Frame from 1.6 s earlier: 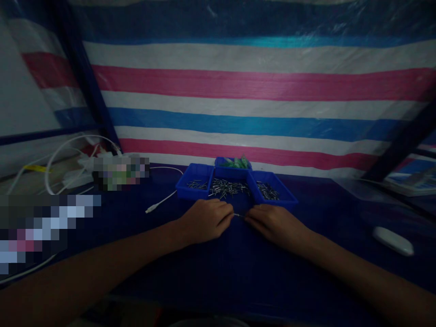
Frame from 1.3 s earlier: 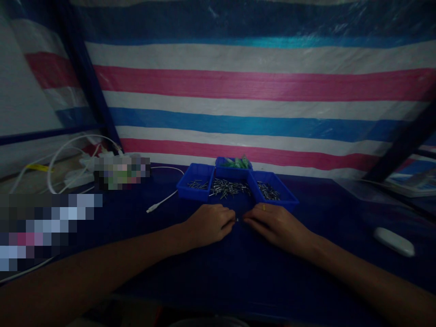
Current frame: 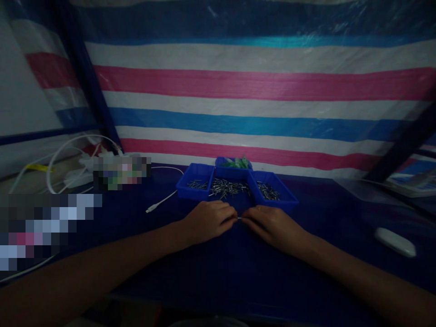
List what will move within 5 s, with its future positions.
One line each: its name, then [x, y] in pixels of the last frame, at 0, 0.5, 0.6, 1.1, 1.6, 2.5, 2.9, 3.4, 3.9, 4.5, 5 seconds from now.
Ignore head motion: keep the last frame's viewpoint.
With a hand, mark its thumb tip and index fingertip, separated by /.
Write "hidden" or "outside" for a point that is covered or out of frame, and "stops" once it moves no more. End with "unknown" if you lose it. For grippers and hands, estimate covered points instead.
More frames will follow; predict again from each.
left hand: [234, 220]/[233, 220] [230, 216]/[229, 217] [230, 216]/[228, 217] [229, 218]/[228, 219] [231, 215]/[228, 217] [231, 213]/[229, 214] [227, 214]/[224, 214] [226, 212]/[225, 205] [227, 211]/[224, 205] [225, 213]/[222, 213] [218, 211]/[220, 214]
right hand: [245, 222]/[244, 223] [249, 218]/[247, 220] [248, 218]/[248, 220] [250, 220]/[249, 221] [248, 215]/[251, 222] [250, 217]/[248, 219] [270, 187]/[274, 190] [252, 218]/[245, 215] [249, 228]/[244, 228] [252, 228]/[246, 227] [249, 225]/[240, 220]

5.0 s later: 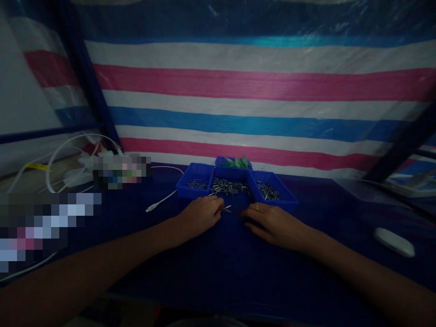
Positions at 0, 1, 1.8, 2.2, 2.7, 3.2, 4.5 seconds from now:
small metal pin: [225, 211] [239, 215] [239, 215] [238, 216] [239, 216] [239, 216] [236, 219]
left hand: [218, 211]/[220, 213] [228, 218]/[231, 214] [226, 214]/[216, 217] [223, 217]/[221, 214] [218, 215]/[215, 216] [229, 225]/[236, 217] [237, 224]/[233, 221]
right hand: [249, 225]/[240, 220] [246, 219]/[245, 222] [249, 221]/[249, 226] [249, 221]/[250, 226] [250, 222]/[250, 227] [250, 222]/[249, 226] [246, 223]/[243, 225]

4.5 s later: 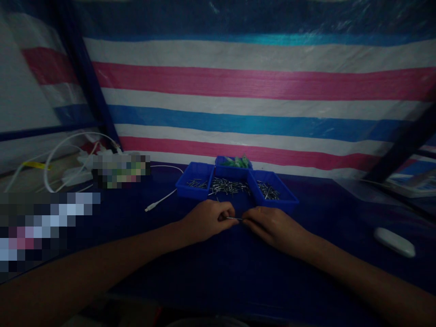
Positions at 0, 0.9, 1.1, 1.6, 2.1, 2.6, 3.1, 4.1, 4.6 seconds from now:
small metal pin: [236, 219] [240, 212] [238, 214] [237, 220] [239, 218] [239, 217] [240, 220] [238, 219] [242, 226]
left hand: [237, 223]/[233, 220] [232, 213]/[232, 215] [236, 217]/[235, 215] [234, 225]/[239, 222] [234, 220]/[231, 220] [232, 218]/[230, 220] [229, 221]/[229, 222] [230, 220]/[228, 221] [241, 231]/[242, 227]
right hand: [246, 223]/[243, 225] [249, 217]/[248, 219] [247, 217]/[249, 226] [244, 224]/[239, 226] [246, 220]/[245, 223] [247, 223]/[248, 226] [246, 224]/[245, 228] [247, 224]/[249, 228] [244, 228]/[246, 233]

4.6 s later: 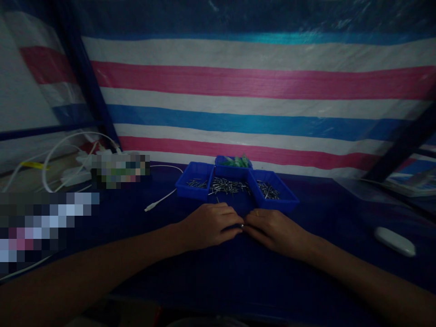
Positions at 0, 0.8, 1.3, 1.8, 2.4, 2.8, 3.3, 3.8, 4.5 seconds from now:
small metal pin: [243, 225] hidden hidden [240, 225] [238, 215] [243, 221] [239, 217] [241, 219] [240, 214]
left hand: [241, 231]/[243, 227] [229, 230]/[230, 229] [232, 219]/[232, 218] [238, 228]/[237, 226] [235, 219]/[234, 221] [242, 225]/[246, 222] [235, 222]/[235, 219] [236, 221]/[233, 221] [232, 215]/[231, 214]
right hand: [244, 228]/[246, 233] [240, 237]/[229, 222] [242, 235]/[234, 222] [246, 228]/[244, 229] [249, 220]/[247, 222] [246, 225]/[249, 231] [246, 225]/[242, 219] [248, 222]/[249, 226] [252, 219]/[249, 222]

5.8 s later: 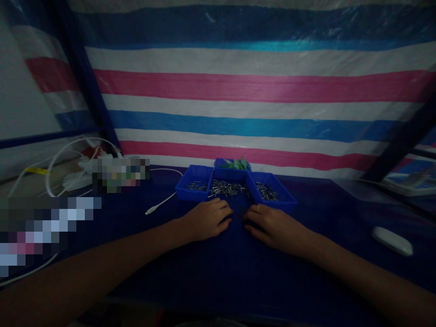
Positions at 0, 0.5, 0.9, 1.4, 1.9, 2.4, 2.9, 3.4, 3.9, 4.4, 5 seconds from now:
left hand: [232, 221]/[235, 216] [231, 225]/[240, 227] [236, 229]/[244, 231] [238, 228]/[245, 227] [233, 221]/[233, 222] [238, 227]/[242, 224] [237, 226]/[236, 227] [232, 223]/[234, 222] [238, 227]/[240, 227] [233, 229]/[233, 229] [203, 183]/[198, 185]

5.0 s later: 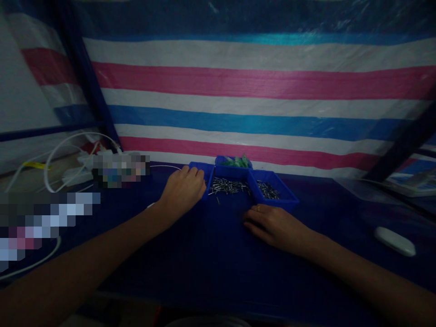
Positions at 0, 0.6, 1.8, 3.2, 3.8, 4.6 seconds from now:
left hand: [203, 180]/[198, 182] [219, 209]/[219, 205] [233, 226]/[233, 227] [240, 229]/[239, 224] [234, 229]/[235, 228] [235, 228]/[231, 228]

